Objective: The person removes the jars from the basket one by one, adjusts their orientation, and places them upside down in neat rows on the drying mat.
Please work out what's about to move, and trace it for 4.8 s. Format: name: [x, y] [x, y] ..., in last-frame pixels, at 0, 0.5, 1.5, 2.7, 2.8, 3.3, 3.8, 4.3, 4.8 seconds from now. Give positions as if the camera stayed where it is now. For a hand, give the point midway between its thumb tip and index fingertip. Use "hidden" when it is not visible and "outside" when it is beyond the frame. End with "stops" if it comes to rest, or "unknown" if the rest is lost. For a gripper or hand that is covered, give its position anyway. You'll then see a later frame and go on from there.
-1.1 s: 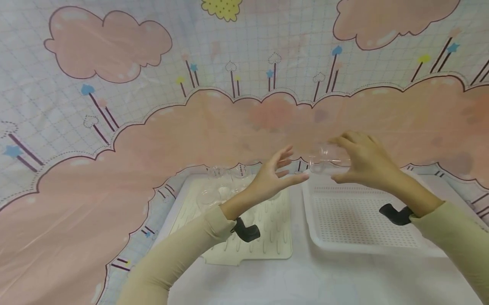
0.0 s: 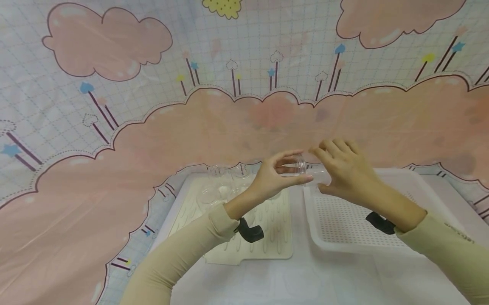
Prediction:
clear plastic jar: [313, 166] [311, 166] [311, 162] [314, 161] [314, 162] [315, 162] [314, 164] [310, 166] [303, 172]
left hand: [299, 164] [296, 165] [293, 161] [291, 161] [290, 160] [281, 156] [247, 155] [210, 170] [190, 193]
right hand: [309, 170] [308, 165] [336, 152] [321, 156] [321, 156] [322, 155] [322, 156] [318, 154] [308, 159]

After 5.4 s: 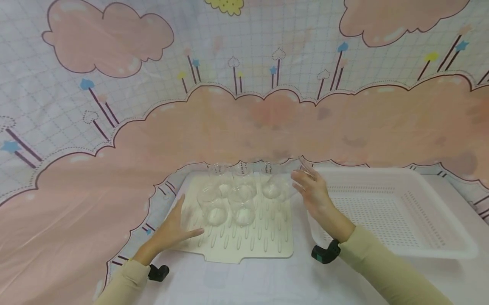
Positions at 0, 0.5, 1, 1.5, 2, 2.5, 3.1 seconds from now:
clear plastic jar: [292, 181] [283, 195] [278, 199] [274, 202] stops
left hand: [189, 212] [195, 221] stops
right hand: [293, 168] [281, 178] [273, 185] [268, 192] [265, 196] stops

